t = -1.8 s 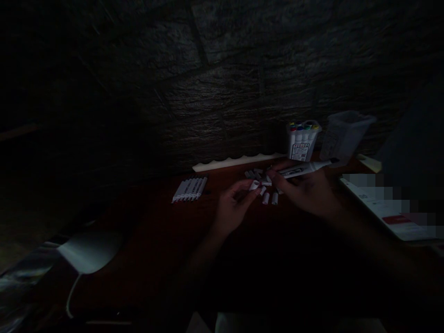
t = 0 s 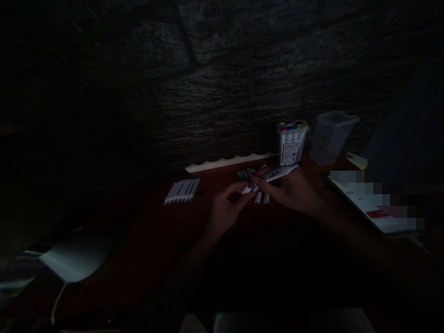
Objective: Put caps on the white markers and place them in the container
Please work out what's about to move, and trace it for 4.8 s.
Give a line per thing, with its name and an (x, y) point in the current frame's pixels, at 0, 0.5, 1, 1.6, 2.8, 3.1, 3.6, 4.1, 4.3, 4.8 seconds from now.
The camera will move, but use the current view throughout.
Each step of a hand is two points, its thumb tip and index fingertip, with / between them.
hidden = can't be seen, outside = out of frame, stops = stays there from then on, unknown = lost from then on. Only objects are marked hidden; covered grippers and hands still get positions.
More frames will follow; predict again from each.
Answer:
white marker: (279, 173) (290, 165) (287, 162) (289, 170) (292, 163) (296, 157) (283, 163) (282, 167) (278, 171) (286, 164)
right hand: (257, 185)/(253, 184) (270, 163)/(266, 159) (267, 164)/(264, 161) (260, 180)/(257, 179) (268, 166)/(266, 165) (267, 165)/(267, 166) (279, 153)/(274, 143) (263, 172)/(262, 175) (260, 180)/(257, 176) (268, 167)/(263, 165)

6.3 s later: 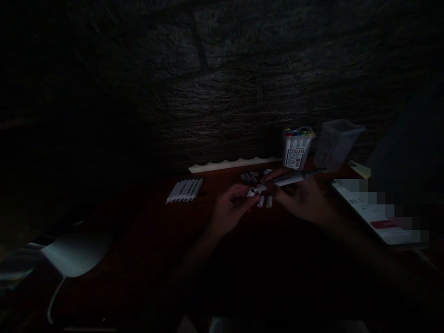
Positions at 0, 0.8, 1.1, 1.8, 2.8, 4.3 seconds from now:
white marker: (287, 179) (297, 168) (304, 166) (293, 171) (284, 180) (301, 164)
left hand: (259, 199)/(254, 195) (263, 201)/(264, 197) (261, 200)/(262, 193) (259, 200)/(262, 195) (258, 198)/(259, 192) (260, 201)/(258, 194)
right hand: (267, 187)/(265, 183) (279, 168)/(275, 163) (278, 167)/(277, 165) (275, 174)/(271, 173) (268, 181)/(266, 178) (277, 167)/(277, 175)

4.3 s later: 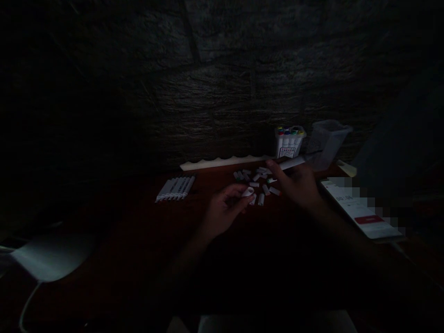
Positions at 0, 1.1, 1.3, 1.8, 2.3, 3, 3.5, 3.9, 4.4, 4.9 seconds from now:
white marker: (291, 164) (284, 170) (284, 172) (284, 167) (295, 154) (298, 155) (283, 151) (281, 170) (267, 182) (289, 165)
white marker cap: (248, 191) (239, 191) (241, 190) (240, 190) (234, 184) (237, 189) (238, 189) (241, 189) (241, 191) (244, 188)
left hand: (252, 199)/(250, 193) (247, 195)/(245, 190) (247, 196)/(245, 190) (246, 194)/(244, 188) (240, 188)/(239, 184) (241, 192)/(237, 188) (244, 192)/(242, 189) (245, 194)/(248, 187) (245, 194)/(250, 187) (247, 193)/(253, 191)
right hand: (268, 166)/(268, 174) (263, 176)/(263, 172) (263, 181)/(262, 178) (272, 175)/(270, 162) (286, 158)/(285, 152) (283, 153)/(274, 153) (281, 163)/(267, 154) (258, 181)/(255, 181) (251, 192)/(245, 189) (267, 169)/(267, 177)

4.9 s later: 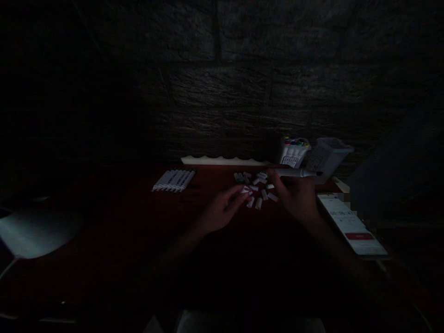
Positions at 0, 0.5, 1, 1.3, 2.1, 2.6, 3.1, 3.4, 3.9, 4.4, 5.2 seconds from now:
white marker: (293, 173) (277, 185) (290, 173) (299, 170) (250, 171) (231, 163) (252, 180) (261, 184) (257, 198) (267, 207) (264, 215)
white marker cap: (246, 190) (243, 193) (245, 190) (247, 191) (242, 190) (232, 182) (244, 195) (248, 199) hidden hidden hidden
left hand: (248, 194)/(254, 193) (248, 196)/(253, 189) (248, 195)/(254, 191) (250, 199)/(256, 192) (247, 193)/(250, 187) (241, 185)/(237, 177) (251, 201)/(249, 202) (254, 206)/(251, 208) (250, 206)/(247, 209) (258, 216)/(256, 216) (257, 222)/(252, 224)
right hand: (271, 174)/(269, 182) (257, 190)/(253, 189) (271, 174)/(270, 180) (274, 171)/(270, 173) (255, 188)/(250, 177) (248, 200)/(239, 194) (286, 162)/(281, 157) (281, 164)/(274, 162) (272, 170)/(270, 190) (290, 160)/(277, 181) (278, 172)/(273, 200)

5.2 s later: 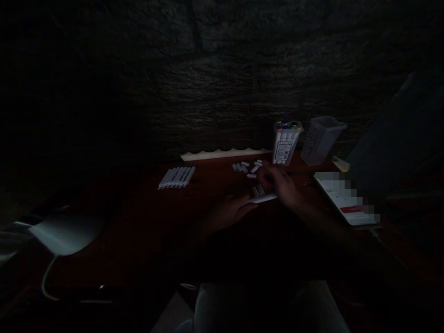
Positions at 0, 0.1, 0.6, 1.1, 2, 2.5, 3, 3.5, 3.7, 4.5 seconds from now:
white marker: (259, 199) (257, 199) (239, 175) (243, 180) (245, 171) (239, 171) (228, 175) (225, 175) (225, 176) (251, 169)
left hand: (254, 206)/(251, 208) (255, 207)/(250, 208) (238, 183)/(235, 181) (242, 186)/(241, 181) (235, 178)/(234, 172) (233, 175)/(230, 172) (223, 168)/(222, 163) (213, 163)/(217, 157) (213, 162)/(217, 156) (226, 170)/(231, 165)
right hand: (266, 157)/(266, 184) (265, 157)/(266, 185) (256, 163)/(254, 181) (257, 161)/(261, 182) (266, 158)/(265, 167) (256, 164)/(256, 177) (240, 189)/(236, 186) (236, 198)/(232, 192) (235, 202)/(232, 196) (246, 176)/(246, 172)

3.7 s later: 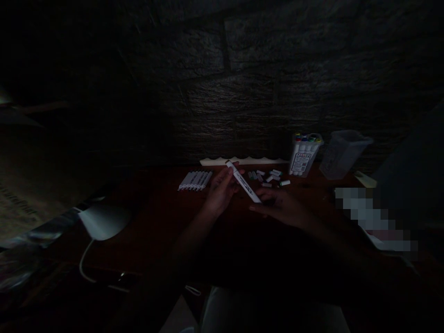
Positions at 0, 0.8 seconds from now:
white marker: (244, 183) (270, 179)
left hand: (234, 170)/(238, 164) (246, 178)/(250, 173)
right hand: (252, 210)/(249, 204) (265, 186)/(264, 182)

